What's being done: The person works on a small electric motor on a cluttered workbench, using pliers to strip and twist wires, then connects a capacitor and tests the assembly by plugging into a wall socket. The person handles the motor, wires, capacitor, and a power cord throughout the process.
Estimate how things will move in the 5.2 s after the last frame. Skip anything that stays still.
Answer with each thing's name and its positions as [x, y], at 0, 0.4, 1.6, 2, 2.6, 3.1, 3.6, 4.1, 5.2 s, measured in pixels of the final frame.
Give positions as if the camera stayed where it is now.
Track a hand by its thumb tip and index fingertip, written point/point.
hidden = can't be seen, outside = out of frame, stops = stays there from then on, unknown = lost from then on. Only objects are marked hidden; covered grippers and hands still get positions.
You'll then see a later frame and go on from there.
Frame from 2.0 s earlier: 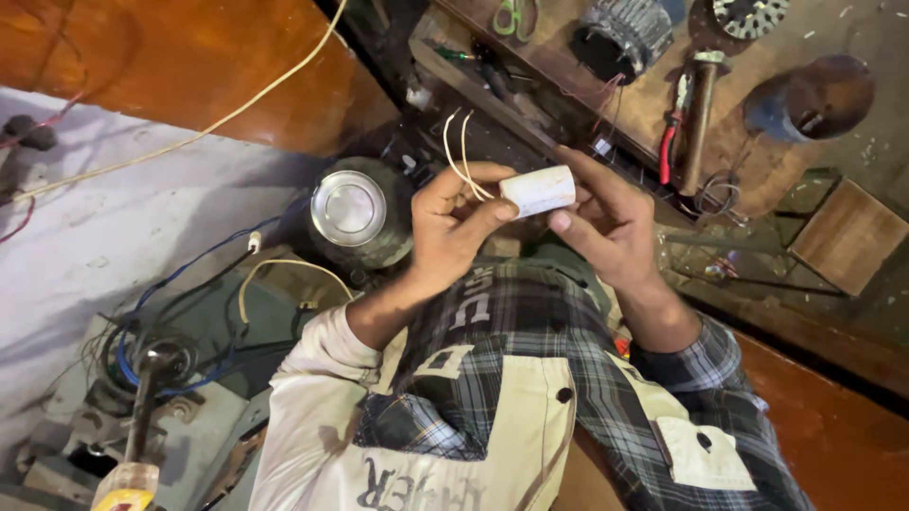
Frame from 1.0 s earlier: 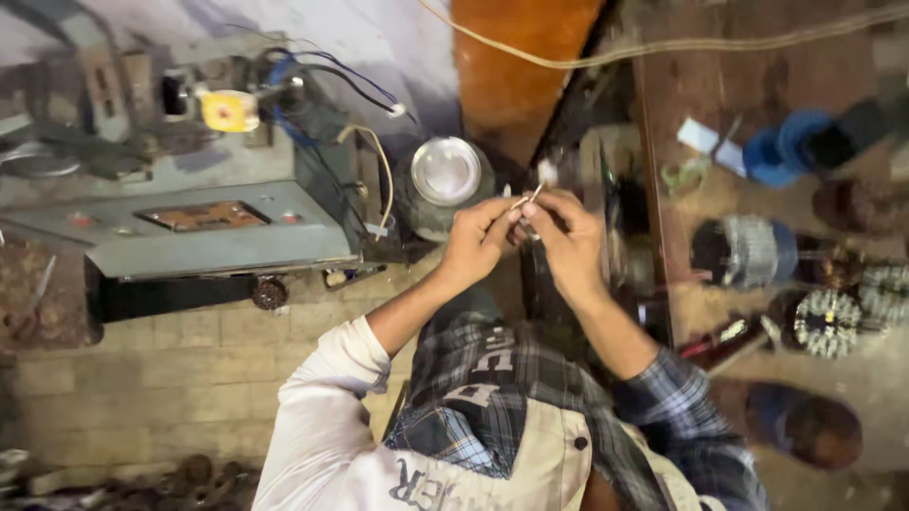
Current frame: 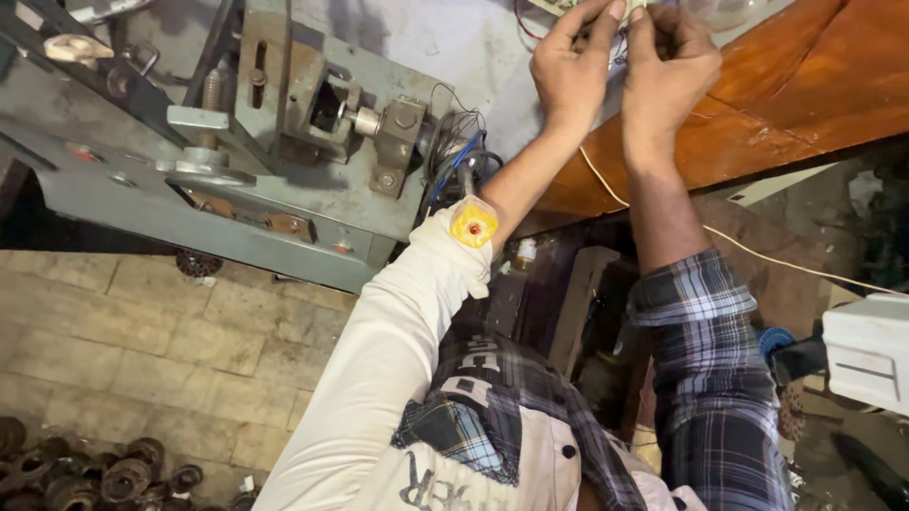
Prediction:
white cylindrical capacitor with leads: [616, 51] [608, 67] hidden [617, 163] [675, 311] [667, 497] [657, 496] [666, 471] hidden
left hand: [612, 11]/[609, 6] [607, 15]/[600, 21] [612, 49]/[598, 59] [618, 122]/[616, 112] [678, 289]/[676, 277] [667, 500]/[681, 475] [688, 481]/[683, 478] [702, 456]/[694, 456] [690, 509]/[691, 505]
right hand: [642, 7]/[646, 16] [637, 11]/[643, 21] [643, 46]/[656, 52] [660, 109]/[672, 111] [730, 295]/[737, 287] [690, 490]/[689, 480] outside [697, 499]/[693, 493] outside

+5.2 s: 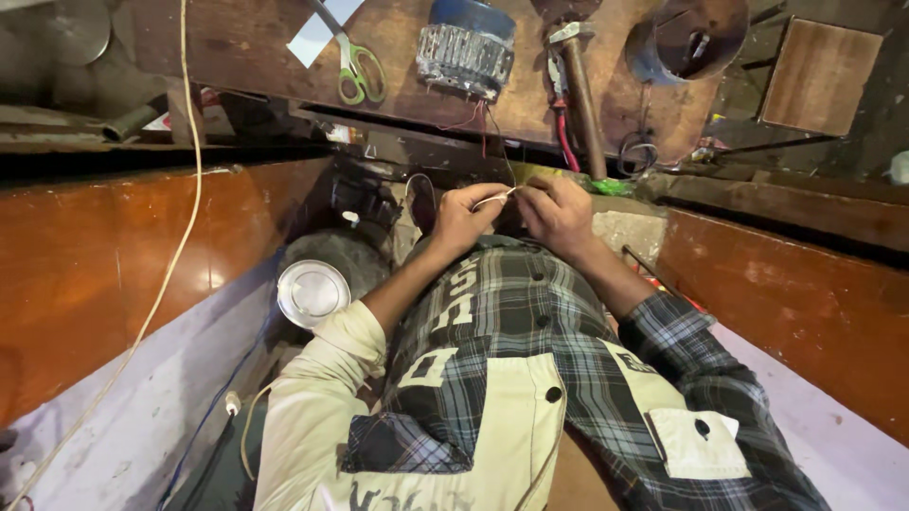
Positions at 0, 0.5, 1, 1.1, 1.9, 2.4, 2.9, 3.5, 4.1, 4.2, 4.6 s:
white cylindrical capacitor with leads: hidden hidden hidden hidden hidden hidden hidden [453, 222] [495, 226] [497, 224] [474, 219]
thin red and dark motor lead wires: [494, 135] [494, 138] [492, 134] [491, 135] [492, 137] [492, 137] [483, 119] [492, 116] [477, 112] [478, 113] [477, 98]
left hand: [500, 201]/[505, 190] [502, 201]/[510, 183] [501, 194]/[512, 178] [502, 195]/[513, 178] [493, 195]/[505, 181] [492, 193]/[500, 180] [439, 187]/[452, 182] [436, 193]/[457, 203] [473, 169]/[480, 183] [470, 168]/[481, 178] [464, 176]/[480, 176]
right hand: [520, 199]/[523, 187] [523, 194]/[531, 185] [522, 194]/[528, 178] [521, 189]/[526, 180] [517, 195]/[521, 182] [515, 187]/[514, 190] [459, 145]/[471, 124] [499, 151]/[492, 148] [516, 115]/[513, 104] [492, 123]/[487, 113] [472, 130]/[472, 122]

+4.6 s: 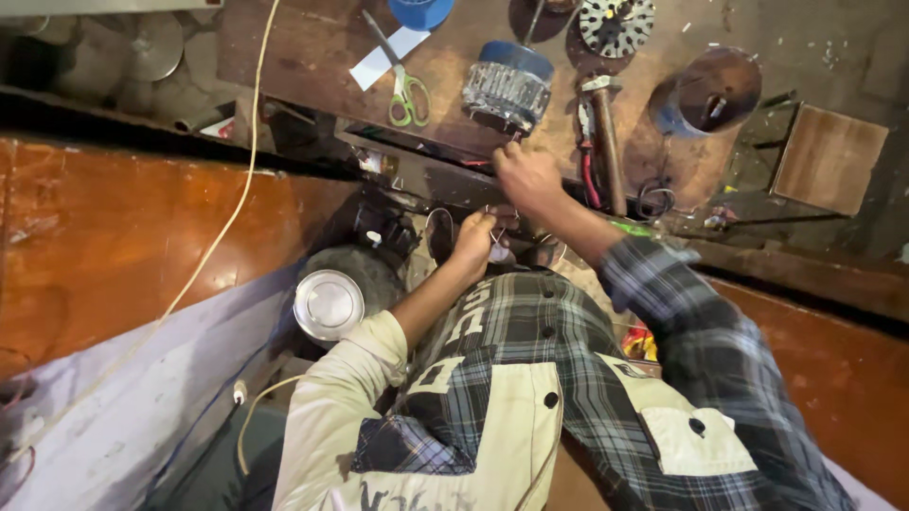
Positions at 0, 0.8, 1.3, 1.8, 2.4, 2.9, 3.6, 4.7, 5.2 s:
white cylindrical capacitor with leads: [498, 251] [518, 239] hidden hidden hidden hidden hidden hidden hidden
thin red and dark motor lead wires: [514, 141] [532, 169] [532, 173] [530, 173] [520, 169] [521, 162] [528, 171] [531, 174] [532, 177]
left hand: [493, 210]/[509, 212] [530, 198]/[531, 205] [536, 202]/[537, 204] [532, 203]/[538, 198] [520, 206]/[523, 203] [511, 216]/[514, 214] [532, 199]/[536, 196] [528, 206]/[536, 196] [531, 207]/[538, 197]
right hand: [507, 168]/[507, 162] [552, 205]/[556, 197] [546, 214]/[550, 204] [552, 203]/[559, 189] [541, 187]/[543, 180] [517, 173]/[519, 170] [544, 214]/[546, 200] [551, 206]/[554, 190] [537, 210]/[540, 203]

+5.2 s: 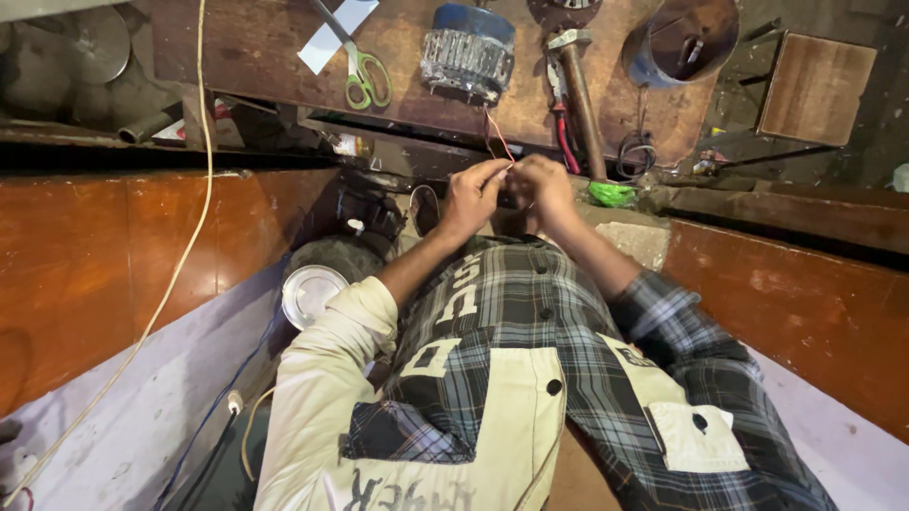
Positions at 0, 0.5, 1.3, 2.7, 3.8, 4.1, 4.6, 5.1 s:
thin red and dark motor lead wires: [497, 138] [496, 139] [498, 139] [500, 132] [504, 114] [487, 111] stops
left hand: [500, 170]/[506, 158] [499, 172]/[505, 161] [498, 175]/[506, 163] [506, 171]/[507, 164] [498, 163]/[505, 147] [431, 197]/[435, 186] [382, 218]/[387, 220] [339, 294]/[340, 295]
right hand: [507, 173]/[510, 164] [515, 167]/[514, 169] [515, 177]/[519, 170] [525, 151]/[522, 163] [541, 117]/[554, 83] [565, 155]/[560, 149] [507, 194]/[504, 195] [470, 226]/[469, 226]

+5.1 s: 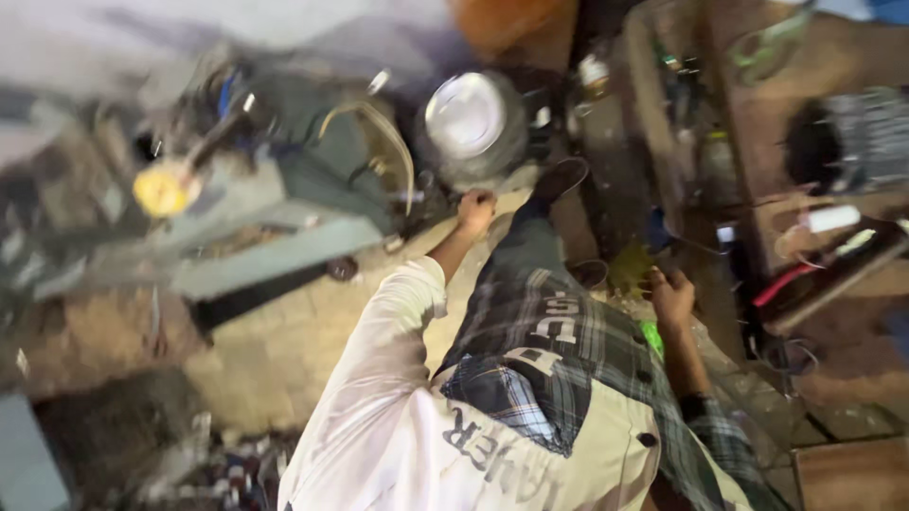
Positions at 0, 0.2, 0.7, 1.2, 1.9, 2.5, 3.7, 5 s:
blue wire: [249, 88] [249, 88] [215, 31] [430, 256] [259, 387] [535, 286] [826, 251] outside
short cream cable: [384, 125] [384, 125] [384, 125] [384, 125] [403, 131] [412, 94] [487, 108] [487, 108]
thin red and dark motor lead wires: [782, 213] [782, 213] [782, 213] [782, 213] [782, 213] [782, 213] [782, 213] [746, 209]
left hand: [499, 192]/[496, 192] [462, 153]/[445, 133] [436, 18]/[453, 17] [475, 171]/[500, 189] [369, 259]/[388, 265] [558, 139]/[582, 145] [698, 227]/[700, 228] [709, 237]/[723, 233]
right hand: [655, 267]/[650, 264] [623, 262]/[620, 258] [600, 250]/[606, 252] [726, 133]/[669, 143] [613, 157]/[606, 154] [540, 253]/[532, 255] [704, 240]/[705, 237] [720, 253]/[741, 249]

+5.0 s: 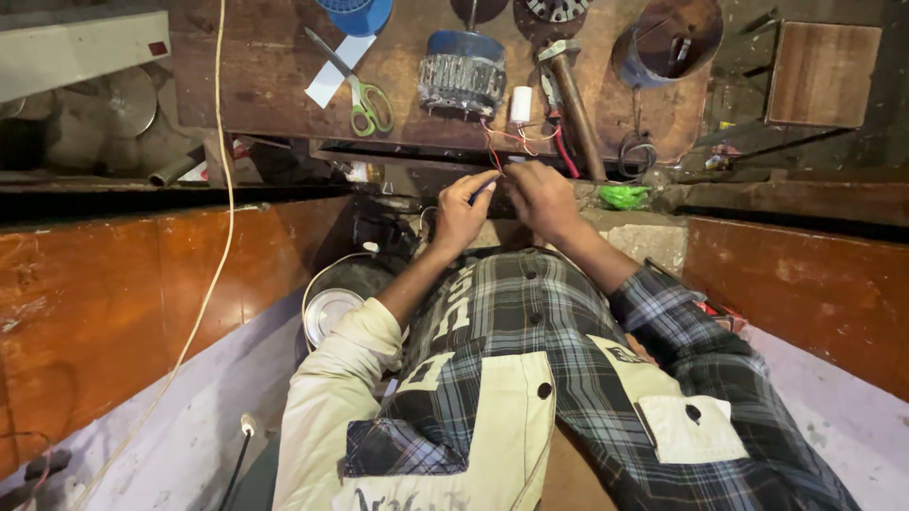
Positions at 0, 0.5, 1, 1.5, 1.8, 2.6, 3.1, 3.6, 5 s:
blue wire: [483, 192] [494, 185] [494, 186] [464, 182] [481, 159] [455, 152] [455, 159] [463, 178] [484, 116]
black power cord with white plug: [234, 473] [234, 473] [234, 473] [234, 473] [234, 473] outside [110, 501] hidden outside
thin red and dark motor lead wires: [493, 142] [503, 141] [494, 113] stops
left hand: [490, 186]/[494, 173] [495, 184]/[499, 173] [473, 160]/[500, 146] [339, 189]/[358, 166] [329, 263]/[322, 254] [1, 405]/[6, 406] [3, 390]/[13, 385] unknown
right hand: [507, 184]/[510, 170] [511, 184]/[516, 177] [499, 211]/[507, 182] [492, 196]/[485, 186] [489, 174]/[482, 161] [474, 174]/[465, 162] [475, 180]/[467, 167] [477, 193]/[473, 178] [488, 124]/[483, 111]

